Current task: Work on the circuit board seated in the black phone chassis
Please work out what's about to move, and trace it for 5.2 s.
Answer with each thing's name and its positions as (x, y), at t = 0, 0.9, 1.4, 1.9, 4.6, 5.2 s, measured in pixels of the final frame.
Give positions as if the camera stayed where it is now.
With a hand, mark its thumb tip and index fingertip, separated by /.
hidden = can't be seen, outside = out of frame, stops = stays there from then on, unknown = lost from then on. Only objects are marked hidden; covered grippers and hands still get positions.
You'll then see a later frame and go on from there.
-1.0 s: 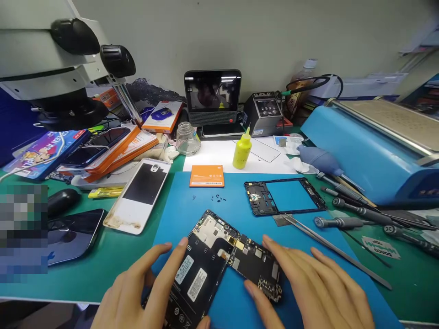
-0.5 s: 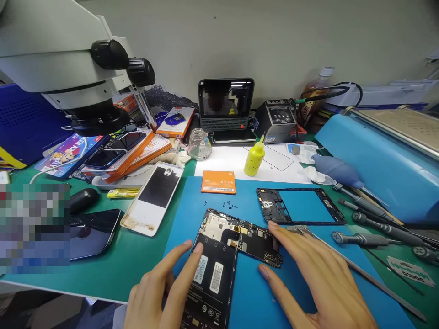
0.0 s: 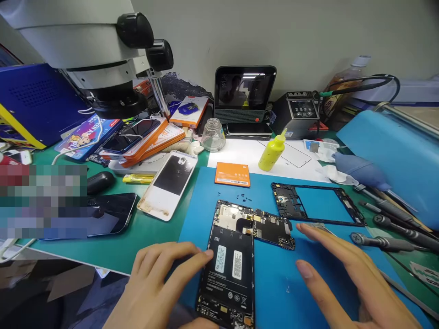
black phone chassis: (230, 261) (235, 256) (234, 254) (229, 255) (216, 251) (234, 253)
small narrow circuit board: (225, 313) (225, 313) (225, 313) (234, 305) hidden (235, 306)
left hand: (209, 309)/(205, 249) (215, 298)/(214, 276) (217, 298)/(218, 267) (215, 304)/(218, 260) (204, 293)/(209, 267) (201, 288)/(213, 287)
right hand: (300, 257)/(300, 228) (352, 260)/(337, 243) unknown

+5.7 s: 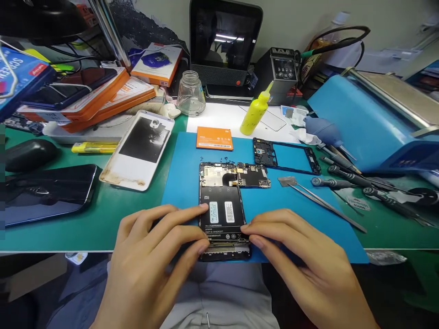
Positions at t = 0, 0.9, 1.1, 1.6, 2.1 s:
left hand: (189, 234)/(199, 237) (189, 246)/(202, 246) (179, 259)/(204, 246) (178, 263)/(203, 245) (191, 251)/(202, 244)
right hand: (258, 228)/(245, 233) (209, 283)/(215, 254) (217, 269)/(217, 255) (230, 248)/(222, 257) (231, 248)/(220, 255)

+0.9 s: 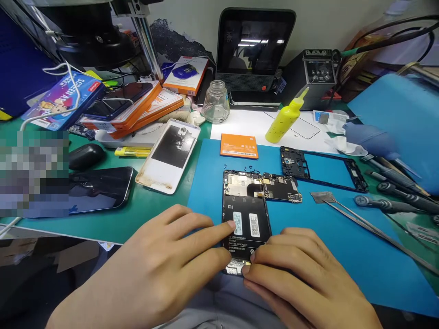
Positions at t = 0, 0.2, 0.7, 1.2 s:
left hand: (217, 259)/(226, 259) (207, 272)/(229, 261) (203, 274)/(227, 259) (216, 264)/(226, 257)
right hand: (232, 301)/(239, 270) (241, 287)/(241, 271) (257, 268)/(248, 276) (257, 267)/(245, 274)

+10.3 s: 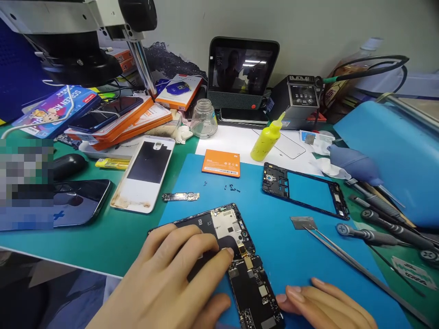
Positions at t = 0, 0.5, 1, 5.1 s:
black phone chassis: (201, 238) (200, 238) (202, 237) (195, 257)
main circuit board: (255, 294) (256, 299) (246, 257) (233, 234)
left hand: (227, 273)/(230, 253) (242, 290)/(226, 254) (212, 263)/(222, 260) (230, 224)/(213, 246)

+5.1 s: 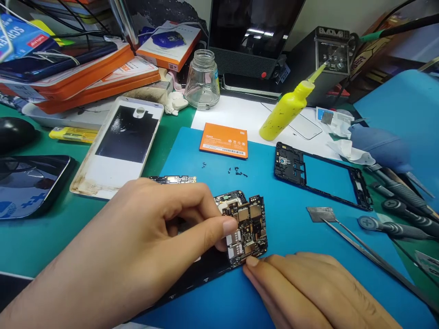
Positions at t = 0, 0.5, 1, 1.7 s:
black phone chassis: (192, 265) (191, 267) (196, 262) (206, 261)
left hand: (241, 219)/(216, 247) (257, 220)/(219, 225) (244, 216)/(213, 246) (252, 225)/(223, 252)

